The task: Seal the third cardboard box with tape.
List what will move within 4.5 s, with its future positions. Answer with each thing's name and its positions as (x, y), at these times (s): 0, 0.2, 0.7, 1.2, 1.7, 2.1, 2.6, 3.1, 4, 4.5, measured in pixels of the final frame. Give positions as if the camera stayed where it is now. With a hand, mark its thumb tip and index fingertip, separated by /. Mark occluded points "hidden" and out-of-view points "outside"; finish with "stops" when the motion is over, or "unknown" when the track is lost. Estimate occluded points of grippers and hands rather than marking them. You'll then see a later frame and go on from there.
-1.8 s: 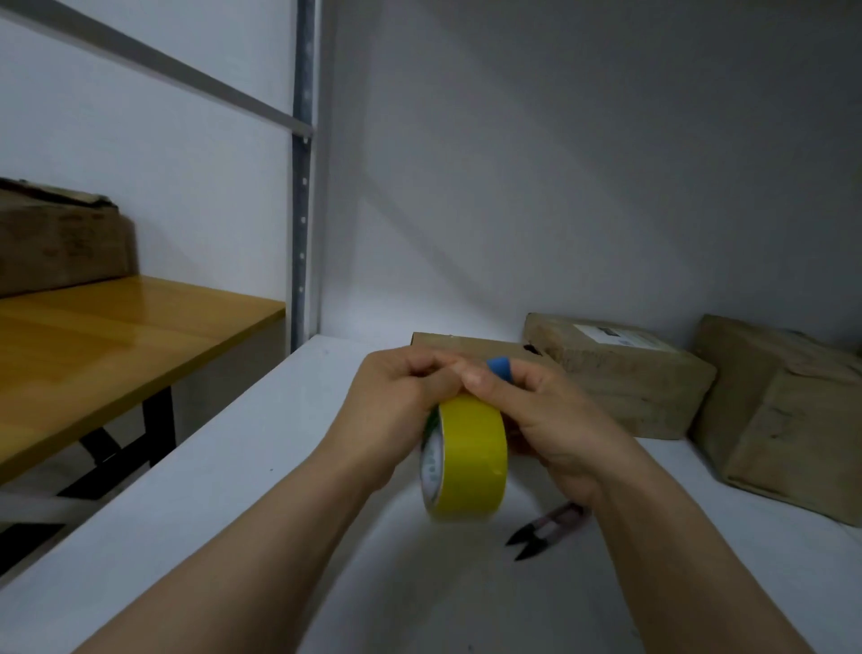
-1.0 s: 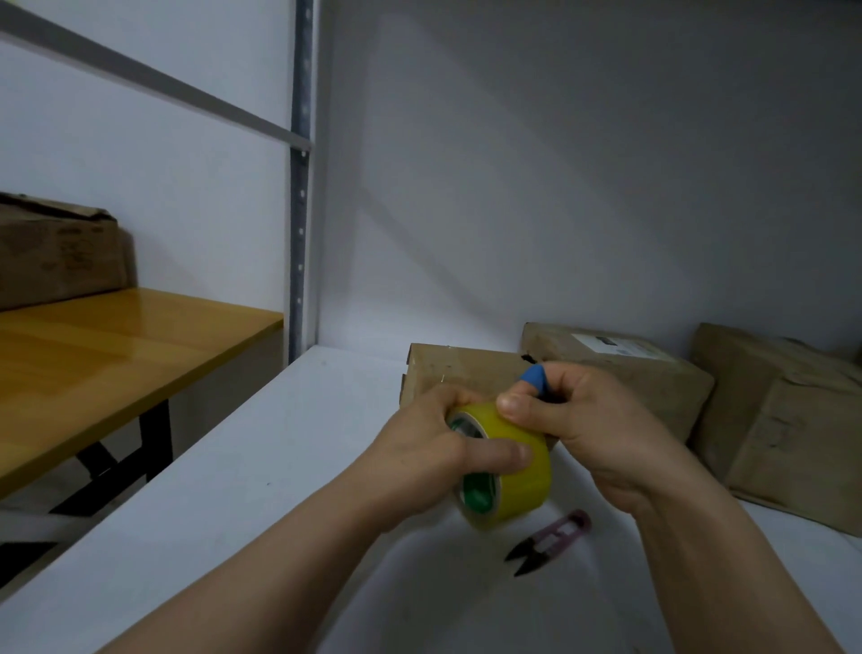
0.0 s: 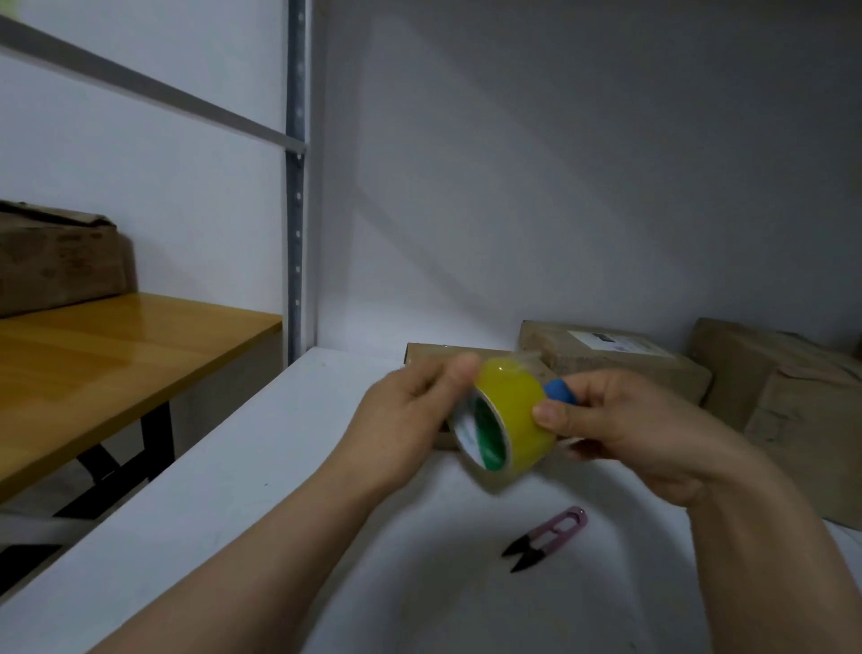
yellow tape roll: (504, 415) (618, 474) (636, 493) (628, 516) (628, 516) (628, 516) (628, 516) (628, 516) (641, 486) (643, 472)
small cardboard box with torn label: (458, 378) (482, 397) (483, 398) (453, 434) (455, 440) (421, 438) stops
left hand: (480, 358)/(479, 372) (448, 356)/(446, 317) (451, 406)/(454, 360) (425, 486)/(428, 389) (433, 471)/(449, 359) (507, 493)/(483, 390) (511, 499)/(498, 402) (511, 490)/(504, 349) (520, 477)/(504, 352) (520, 497)/(508, 361)
right hand: (527, 423)/(520, 430) (605, 463)/(644, 467) (580, 421)/(607, 417) (493, 457)/(506, 369) (498, 453)/(511, 419) (484, 451)/(484, 391) (476, 447)/(492, 415) (475, 445)/(499, 376) (627, 472)/(638, 445) (654, 477)/(664, 474)

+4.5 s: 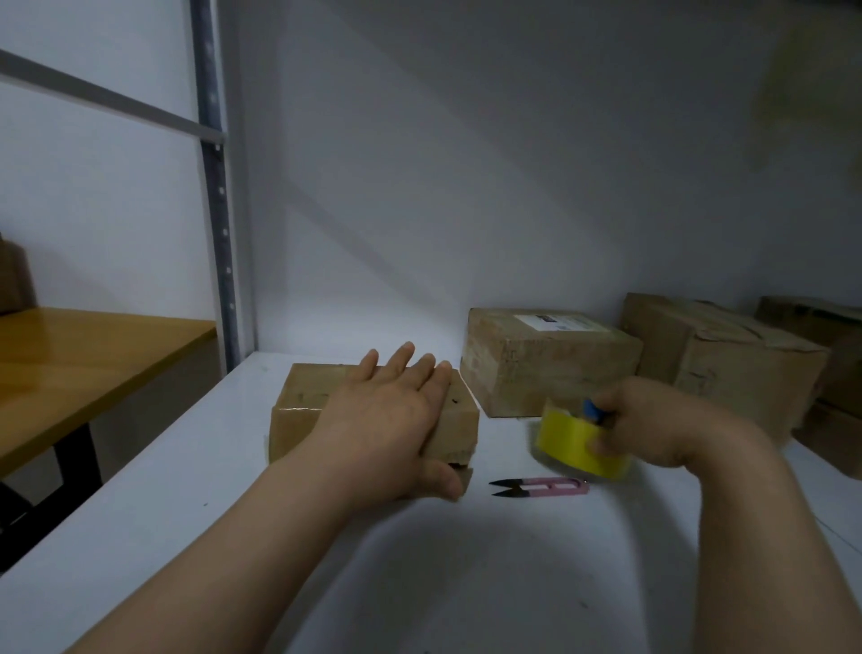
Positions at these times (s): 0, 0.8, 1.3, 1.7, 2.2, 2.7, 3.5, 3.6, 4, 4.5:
yellow tape roll: (585, 441) (517, 399) (524, 452) (489, 487) (465, 470) (457, 487) (463, 479) (464, 477) (460, 488) (462, 496)
left hand: (472, 481)/(452, 348) (449, 344)/(457, 349) (423, 320)/(418, 334) (443, 294)/(439, 301) (436, 319)/(442, 326) (432, 352)/(437, 358) (425, 365)/(425, 368) (439, 340)/(435, 343) (469, 381)/(454, 384) (448, 355)/(448, 350)
right hand: (595, 445)/(604, 441) (558, 349)/(516, 349) (564, 449)/(501, 444) (480, 422)/(435, 475) (464, 391)/(415, 429) (455, 418)/(409, 446) (451, 433)/(417, 455) (455, 427)/(427, 441) stops

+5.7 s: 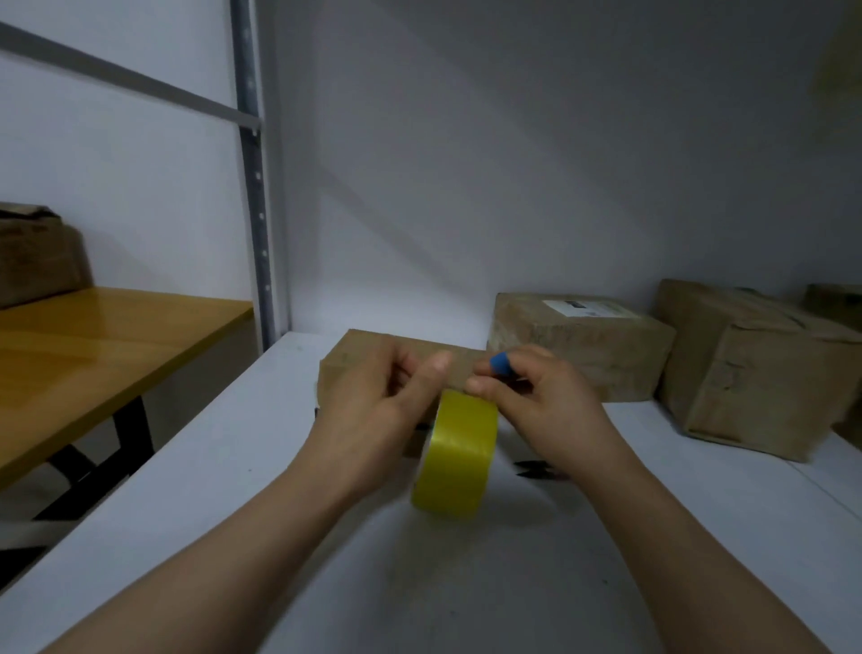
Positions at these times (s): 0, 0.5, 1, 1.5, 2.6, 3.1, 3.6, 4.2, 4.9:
yellow tape roll: (457, 453) (466, 459) (477, 472) (451, 488) (440, 471) (433, 471) stops
pink thread snips: (543, 471) (543, 471) (543, 471) (543, 471) (543, 471) (555, 465) (529, 423) (492, 412) (549, 441)
left hand: (447, 356)/(428, 374) (517, 422)/(459, 402) (518, 429)/(455, 420) (500, 451)/(489, 437) (470, 396)/(471, 388) (463, 402)/(465, 391) (474, 408)/(470, 407) (473, 399)/(470, 399) (466, 403)/(468, 400)
right hand: (471, 380)/(477, 381) (466, 383)/(460, 363) (463, 385)/(462, 367) (467, 382)/(465, 368) (522, 381)/(514, 342) (561, 468)/(566, 473) (525, 392)/(508, 427) (496, 397)/(492, 419) (479, 355)/(466, 336)

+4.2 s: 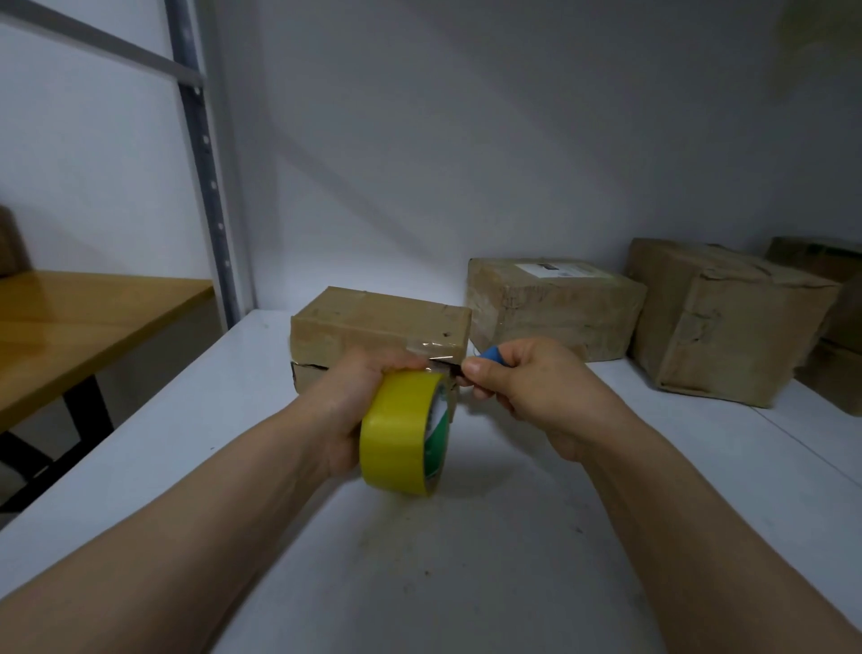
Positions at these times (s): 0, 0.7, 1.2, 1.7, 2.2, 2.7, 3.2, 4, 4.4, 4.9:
yellow tape roll: (405, 433) (400, 432) (395, 451) (316, 406) (351, 410) (396, 420) (431, 421) (429, 341) stops
pink thread snips: (461, 369) (489, 387) (517, 405) stops
small cardboard box with torn label: (381, 344) (381, 344) (375, 345) (372, 352) (364, 337) (335, 334) stops
left hand: (441, 358)/(441, 361) (434, 363)/(437, 361) (446, 388)/(445, 369) (358, 335)/(358, 345) (389, 332)/(398, 339) (420, 339)/(422, 344) (440, 333)/(454, 323) (492, 383)/(408, 290) (483, 388)/(398, 280) (477, 388)/(399, 282)
right hand: (466, 357)/(464, 381) (446, 313)/(432, 295) (424, 338)/(428, 322) (428, 343)/(425, 306) (414, 361)/(420, 311) (413, 380)/(404, 356) (434, 352)/(422, 347) (479, 317)/(480, 323) (493, 302)/(485, 310) (491, 305)/(485, 304)

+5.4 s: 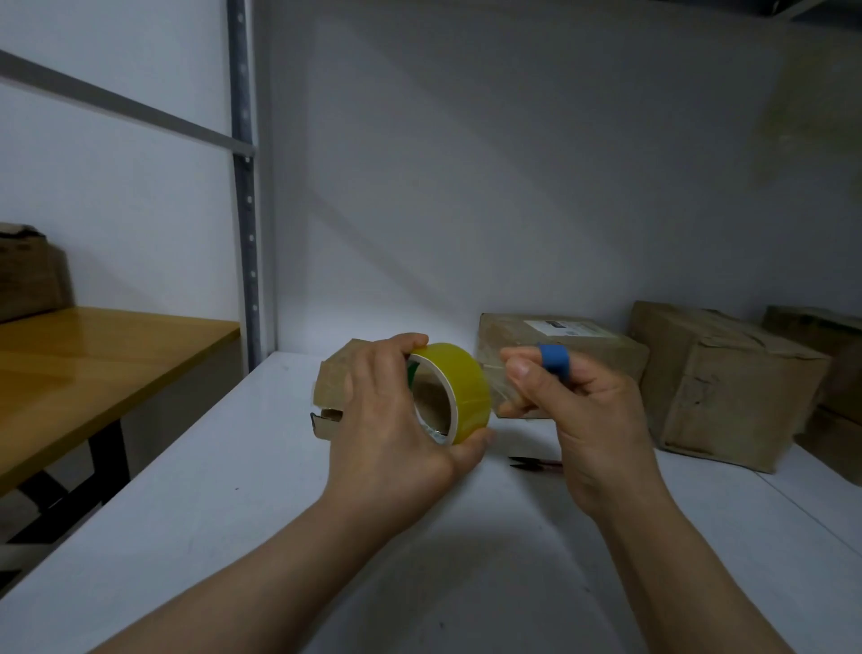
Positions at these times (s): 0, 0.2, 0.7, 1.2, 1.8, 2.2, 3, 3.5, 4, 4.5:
yellow tape roll: (448, 394) (456, 396) (436, 387) (474, 365) (540, 420) (590, 462) stops
small cardboard box with torn label: (374, 395) (374, 395) (374, 395) (374, 395) (400, 404) (400, 400) (407, 405) (405, 393) (412, 447) (409, 456)
left hand: (493, 445)/(427, 338) (496, 449)/(436, 342) (483, 431)/(416, 338) (448, 355)/(412, 303) (332, 429)/(343, 327) (350, 418)/(351, 351) (364, 448)/(337, 337) (365, 406)/(354, 372) (383, 391)/(371, 423) (390, 401)/(402, 367)
right hand: (516, 364)/(506, 350) (515, 367)/(510, 352) (522, 355)/(514, 345) (507, 386)/(504, 363) (505, 400)/(531, 351) (442, 443)/(467, 363) (477, 418)/(467, 373) (488, 386)/(494, 333) (477, 401)/(471, 393) (471, 403)/(469, 416)

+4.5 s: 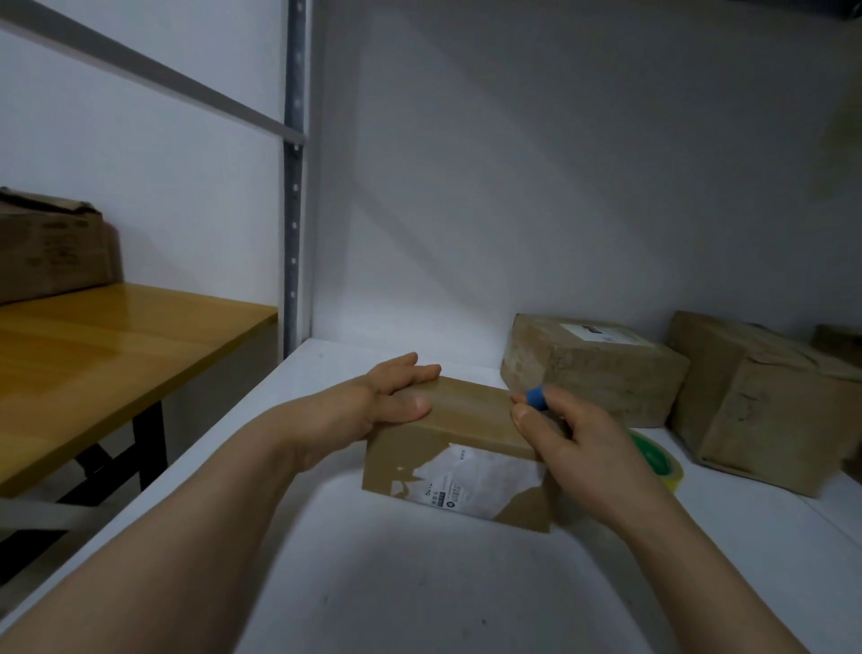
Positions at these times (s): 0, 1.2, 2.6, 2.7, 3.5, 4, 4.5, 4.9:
yellow tape roll: (651, 465) (623, 463) (394, 337) (393, 340) (430, 308) (428, 329) (454, 344) (454, 349)
left hand: (436, 395)/(446, 362) (412, 400)/(429, 381) (366, 307)/(394, 288) (365, 304)/(392, 285) (334, 306)/(337, 302) (340, 370)/(337, 360) (359, 402)/(367, 391) (334, 415)/(346, 401)
right hand: (518, 403)/(514, 416) (611, 389)/(612, 407) (429, 370)/(408, 349) (426, 377)/(407, 348) (460, 318)/(473, 279) (457, 307)/(453, 304) (463, 321)/(472, 294) (458, 327)/(470, 295)

